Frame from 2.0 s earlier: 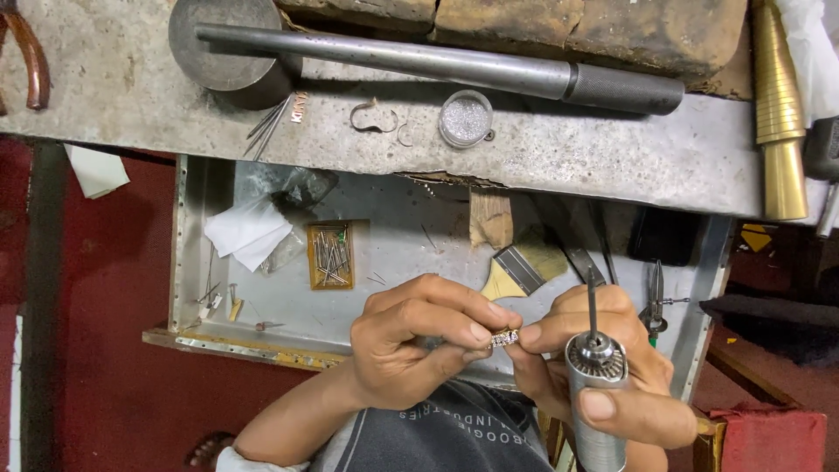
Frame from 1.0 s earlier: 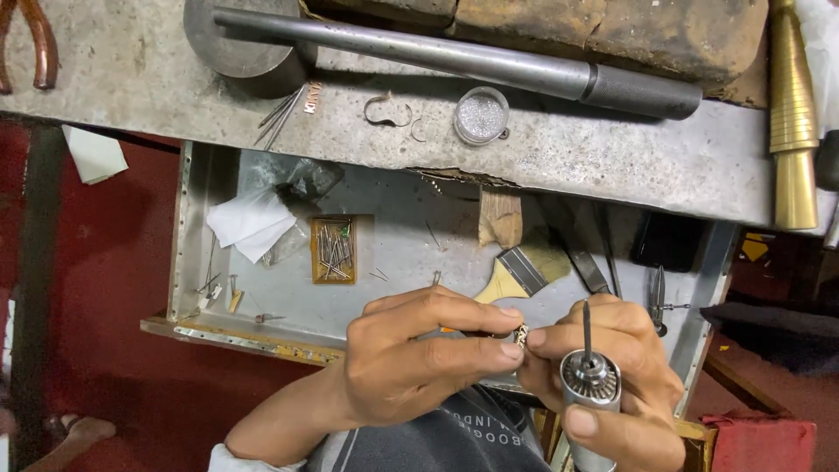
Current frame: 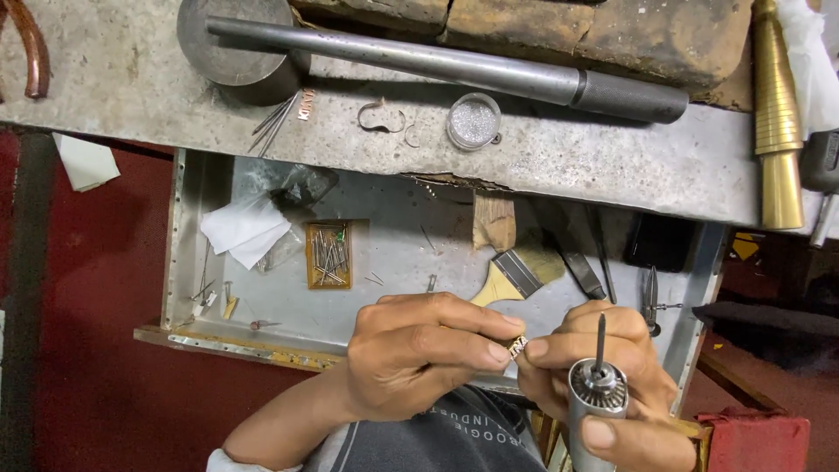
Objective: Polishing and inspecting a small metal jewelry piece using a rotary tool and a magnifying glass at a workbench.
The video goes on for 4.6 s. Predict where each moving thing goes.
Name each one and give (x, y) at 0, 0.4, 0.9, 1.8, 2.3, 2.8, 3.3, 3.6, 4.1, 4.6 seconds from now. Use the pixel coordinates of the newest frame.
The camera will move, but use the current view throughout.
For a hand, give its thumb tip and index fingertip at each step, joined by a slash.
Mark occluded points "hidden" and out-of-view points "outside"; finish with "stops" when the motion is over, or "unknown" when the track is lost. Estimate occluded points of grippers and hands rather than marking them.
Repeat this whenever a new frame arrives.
metal name ring lettered GHINA: (516, 346) (516, 344) (516, 346) (323, 145) (332, 161) (342, 176) (470, 326) (481, 332) (493, 329) (498, 318)
silver rotary tool handpiece: (598, 406) (596, 405) (596, 408) (594, 377) (587, 368) (592, 369) (565, 367) (572, 366) (574, 361) (574, 349)
left hand: (496, 370)/(498, 355) (492, 370)/(496, 352) (492, 364)/(494, 349) (335, 167)/(329, 155) (335, 152)/(336, 146) (347, 188)/(344, 172) (452, 320)/(463, 310) (473, 341)/(476, 310) (453, 327)/(446, 277) (347, 169)/(335, 138)
right hand: (528, 381)/(563, 385) (522, 365)/(546, 359) (522, 370)/(591, 434) (534, 327)/(598, 382) (531, 318)/(589, 368) (528, 324)/(587, 377) (490, 343)/(544, 349) (504, 336)/(554, 351) (504, 343)/(561, 357) (519, 312)/(572, 334)

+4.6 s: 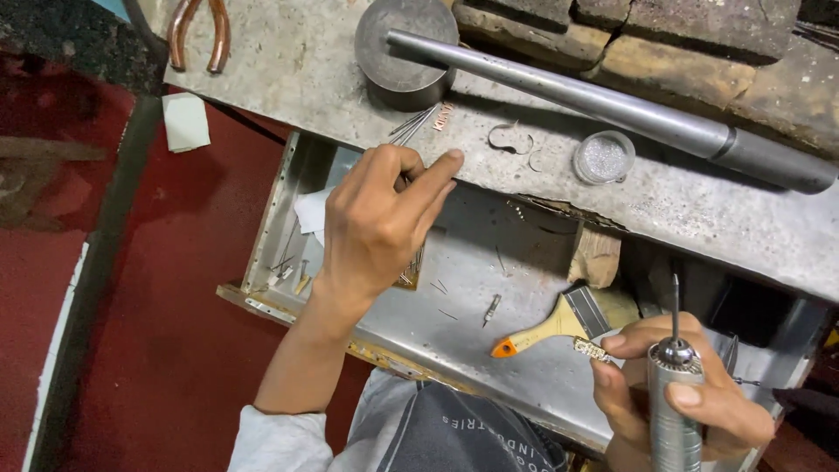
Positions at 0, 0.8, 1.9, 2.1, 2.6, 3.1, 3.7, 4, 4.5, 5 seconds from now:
metal name ring lettered GHINA: (591, 350) (602, 346) (607, 355) (603, 365) (600, 365) (598, 365) (602, 375) (593, 374) (522, 293) (522, 271)
silver rotary tool handpiece: (675, 400) (692, 393) (769, 403) (772, 410) (778, 415) (776, 416) (784, 417) (747, 423) (662, 352) (631, 351)
left hand: (453, 177)/(459, 147) (502, 280)/(531, 263) (580, 362)/(576, 323) (590, 380)/(600, 338) (589, 371)/(596, 345) (585, 367)/(594, 341) (598, 401)/(601, 360) (594, 402)/(589, 352) (530, 303)/(537, 278) (529, 279)/(531, 261)
right hand: (610, 350)/(681, 384) (617, 350)/(696, 387) (619, 366)/(704, 405) (619, 371)/(700, 416) (606, 378)/(705, 422) (608, 378)/(705, 423) (625, 378)/(707, 421) (604, 373)/(661, 405) (635, 341)/(624, 354) (607, 355)/(598, 350)

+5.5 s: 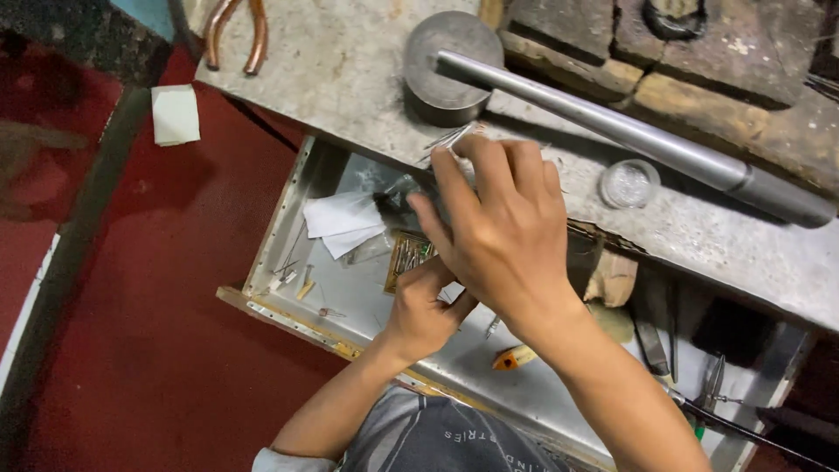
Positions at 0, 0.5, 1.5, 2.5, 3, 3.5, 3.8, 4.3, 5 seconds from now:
metal name ring lettered GHINA: hidden hidden hidden (543, 273) (585, 267) stops
thin steel pick: hidden hidden hidden hidden (669, 295) (620, 276) stops
left hand: (473, 278)/(458, 293) (452, 293)/(430, 311) (464, 292)/(449, 307) (549, 284)/(554, 262) (588, 279)/(591, 255) (585, 270)/(592, 252) stops
right hand: (414, 182)/(439, 161) (417, 151)/(408, 140) (427, 140)/(422, 164) (692, 265)/(677, 262) (697, 315)/(696, 309) (638, 284)/(654, 283) (624, 285)/(645, 293) stops

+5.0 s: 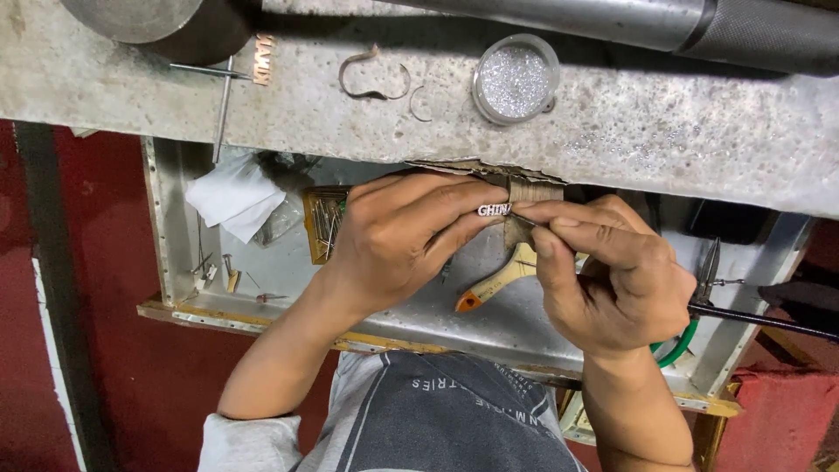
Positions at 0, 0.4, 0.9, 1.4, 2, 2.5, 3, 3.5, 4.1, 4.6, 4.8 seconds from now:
metal name ring lettered GHINA: (494, 210) (495, 209) (495, 210) (495, 210) (494, 208) (494, 208) (494, 208) (494, 207) (362, 219) (338, 250) (336, 258)
thin steel pick: (527, 220) (528, 218) (525, 216) (520, 214) (526, 217) (526, 214) (525, 217) (567, 222) hidden hidden hidden
left hand: (493, 215)/(500, 192) (493, 213)/(500, 192) (495, 211)/(503, 191) (491, 208)/(497, 191) (491, 212)/(500, 188) (492, 212)/(500, 190) (495, 215)/(501, 186) (495, 215)/(500, 190) (381, 220)/(371, 205) (353, 247)/(342, 234) (354, 254)/(338, 240)
right hand: (539, 228)/(565, 235) (540, 229)/(569, 235) (542, 219)/(572, 229) (522, 211)/(546, 214) (537, 226)/(566, 232) (537, 224)/(565, 227) (534, 226)/(567, 230) (583, 234)/(610, 239) (563, 287)/(571, 283) (472, 285)/(475, 282) (434, 254)/(441, 252)

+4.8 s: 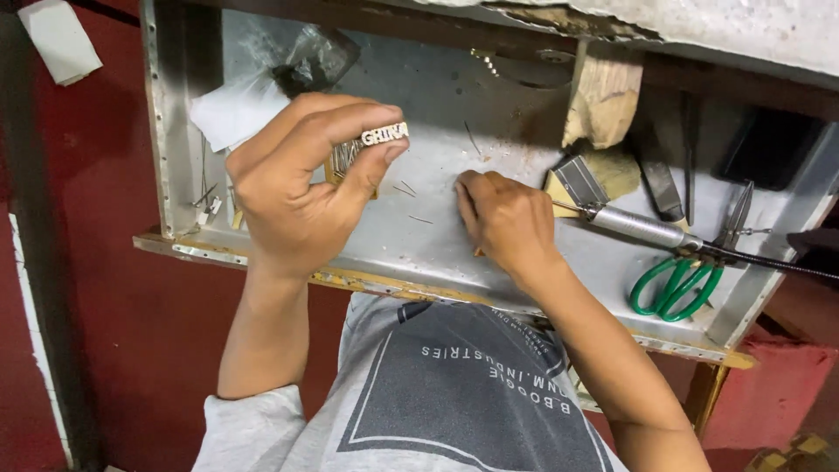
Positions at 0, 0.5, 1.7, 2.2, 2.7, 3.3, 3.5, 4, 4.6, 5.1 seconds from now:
metal name ring lettered GHINA: (384, 134) (396, 128) (406, 134) (441, 127) (399, 126) (405, 126) (410, 130) (400, 132) stops
left hand: (404, 131)/(390, 109) (412, 128)/(402, 105) (423, 134)/(413, 108) (461, 127)/(452, 104) (413, 128)/(400, 105) (421, 131)/(408, 106) (426, 135)/(417, 110) (417, 133)/(404, 111) stops
right hand: (461, 184)/(468, 184) (468, 179)/(469, 179) (463, 185)/(478, 186) (750, 91)/(773, 84) (484, 217)/(451, 167) (479, 194)/(480, 183) (498, 198)/(499, 201) (470, 234)/(462, 199) (476, 221)/(455, 180) (502, 208)/(509, 200)

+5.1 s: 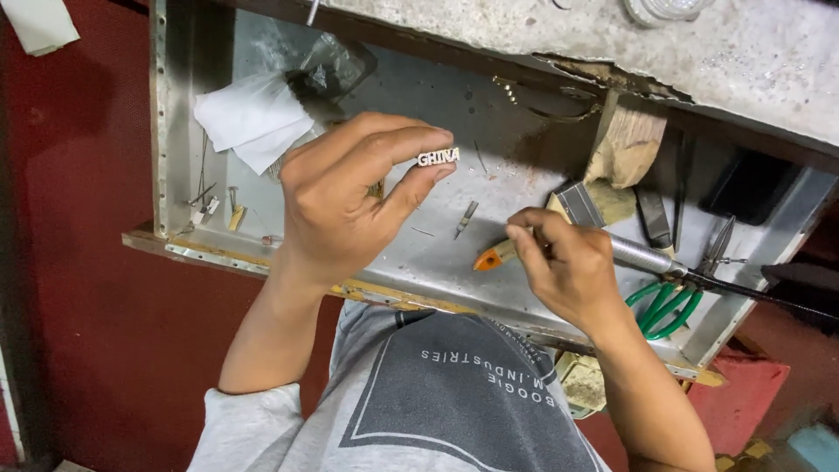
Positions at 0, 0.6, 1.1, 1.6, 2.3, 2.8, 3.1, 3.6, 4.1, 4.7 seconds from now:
metal name ring lettered GHINA: (438, 156) (435, 163) (508, 166) (568, 161) (561, 160) (555, 159) (560, 164) (546, 168) (539, 171) (550, 172)
thin steel pick: hidden hidden hidden hidden hidden hidden hidden hidden (649, 56) (625, 69)
left hand: (451, 162)/(442, 138) (447, 167)/(438, 144) (516, 175)/(514, 155) (567, 172)/(580, 144) (565, 174)/(573, 143) (560, 169)/(569, 140) (564, 174)/(572, 150) (547, 178)/(556, 151) (540, 184)/(548, 153) (547, 178)/(563, 160)
right hand: (510, 227)/(517, 220) (457, 206)/(467, 203) outside outside outside outside outside (767, 126)/(771, 159) (662, 108)/(647, 103) (684, 222)/(663, 221)

